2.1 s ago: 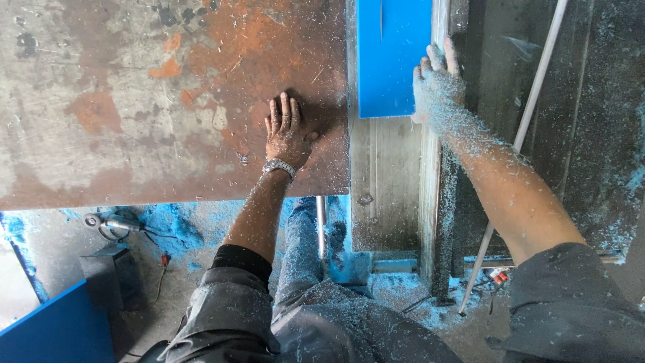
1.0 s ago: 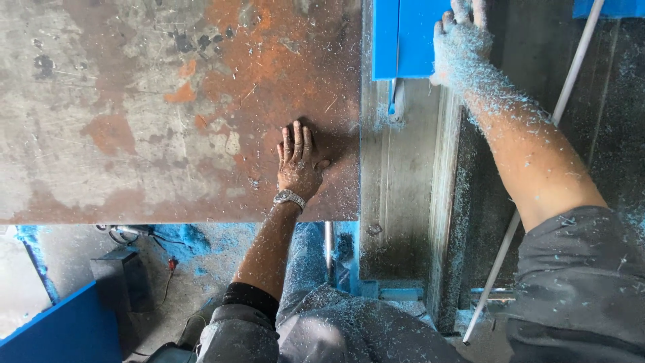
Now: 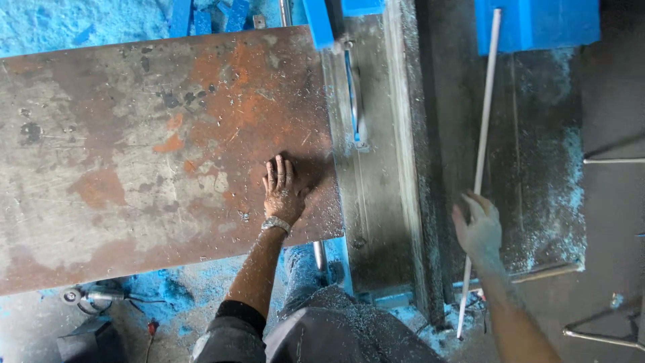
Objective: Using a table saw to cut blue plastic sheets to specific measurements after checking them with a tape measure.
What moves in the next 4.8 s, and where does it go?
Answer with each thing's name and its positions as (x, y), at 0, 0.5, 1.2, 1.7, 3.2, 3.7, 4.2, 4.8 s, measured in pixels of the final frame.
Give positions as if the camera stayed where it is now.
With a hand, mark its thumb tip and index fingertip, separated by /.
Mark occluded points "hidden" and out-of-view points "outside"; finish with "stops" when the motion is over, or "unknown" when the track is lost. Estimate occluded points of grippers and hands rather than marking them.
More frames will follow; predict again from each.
left hand: (307, 189)/(287, 161) (286, 285)/(279, 273) outside outside outside outside outside outside
right hand: (455, 207)/(465, 195) (457, 274)/(477, 278) (476, 275)/(479, 270) (295, 354)/(308, 339) (264, 362)/(273, 352) (135, 362)/(139, 357) outside outside

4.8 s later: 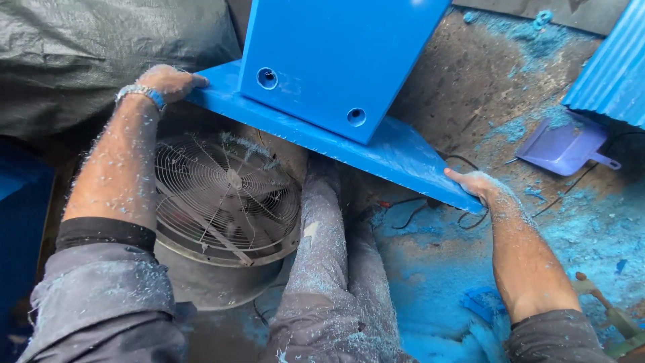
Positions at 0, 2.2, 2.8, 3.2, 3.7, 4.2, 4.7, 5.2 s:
large blue plastic sheet: (333, 141) (473, 340) (510, 351) outside outside outside stops
left hand: (206, 81)/(187, 86) (445, 311)/(447, 270) outside/(634, 339) outside outside outside outside outside
right hand: (446, 172)/(459, 186) outside outside outside outside outside outside outside

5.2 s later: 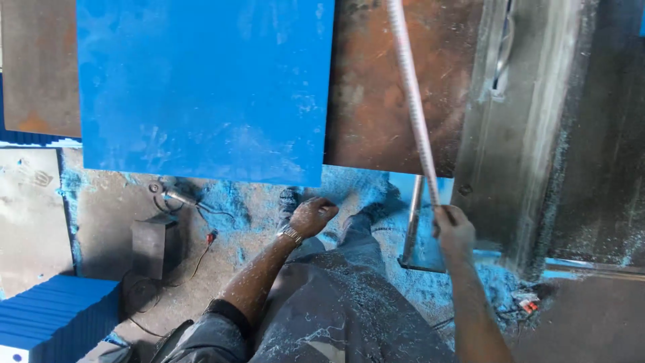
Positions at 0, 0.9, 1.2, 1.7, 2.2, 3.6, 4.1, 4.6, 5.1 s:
long metal ruler: (411, 91) (281, 138) (201, 110) (185, 128) (183, 140) outside (621, 208) (556, 165) (556, 165)
left hand: (337, 210)/(331, 208) (211, 239)/(214, 230) (197, 213)/(205, 214) (195, 207)/(200, 208) (194, 207)/(199, 206) (444, 272)/(431, 268) (355, 223)/(342, 221) (240, 187)/(235, 193) (119, 119)/(80, 112)
right hand: (437, 211)/(435, 209) (284, 137)/(286, 137) (251, 151)/(260, 136) (287, 197)/(299, 192) (277, 203)/(289, 197) (562, 249)/(549, 245) (558, 254)/(553, 266) (586, 241)/(620, 254) (315, 183)/(320, 191)

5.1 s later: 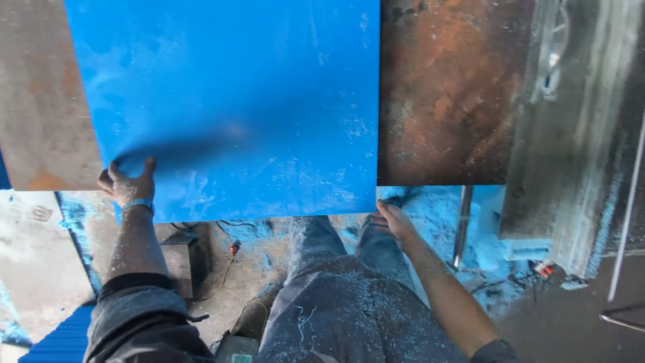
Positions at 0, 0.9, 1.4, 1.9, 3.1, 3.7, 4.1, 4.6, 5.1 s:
large blue plastic sheet: (234, 101) (287, 87) (262, 95) (229, 123) (288, 120) (287, 114) (286, 115) (287, 108) (274, 106)
rusty metal sliding table: (433, 91) (88, 93) (77, 81) (62, 106) (79, 103) stops
left hand: (154, 162)/(109, 161) (216, 155)/(156, 145) (179, 167)/(118, 149) (136, 139)/(95, 144) (179, 126)/(145, 127) (174, 120)/(141, 124) (175, 120)/(137, 125) (179, 121)/(133, 119) (174, 119)/(116, 120)
right hand: (376, 206)/(374, 210) (400, 170)/(393, 168) (362, 197)/(355, 194) (350, 226)/(380, 224) (409, 225)/(397, 231) (396, 215)/(398, 220) (394, 213)/(397, 216) (392, 207)/(395, 212) (370, 235)/(368, 240)

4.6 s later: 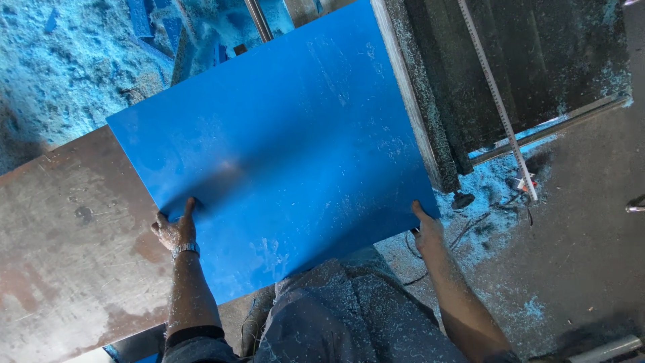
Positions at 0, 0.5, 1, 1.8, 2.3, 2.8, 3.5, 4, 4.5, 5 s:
large blue plastic sheet: (280, 151) (271, 148) (278, 130) (278, 130) (278, 130) hidden hidden hidden hidden hidden
left hand: (194, 199)/(158, 212) (190, 198)/(145, 217) (365, 247)/(371, 217) (603, 173)/(595, 152) (591, 53)/(565, 48) (626, 49)/(613, 33) outside outside outside outside
right hand: (414, 203)/(420, 205) (403, 237)/(403, 240) (382, 324)/(374, 325) (484, 327)/(472, 323) (537, 309)/(522, 312) (610, 272)/(593, 269) outside outside outside outside

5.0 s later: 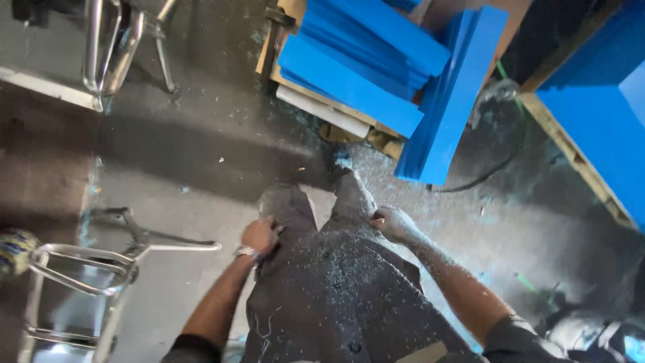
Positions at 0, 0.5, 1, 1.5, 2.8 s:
bunch of blue plastic strips: (348, 86) (348, 86) (348, 86) (352, 101) (347, 103)
left hand: (280, 232)/(276, 232) (193, 216)/(196, 211) (290, 153)/(286, 149) (342, 22)/(332, 12) (371, 8)/outside
right hand: (372, 227)/(374, 227) (295, 236)/(302, 235) (327, 190)/(329, 190) (355, 89)/(367, 84) (354, 86)/(367, 77)

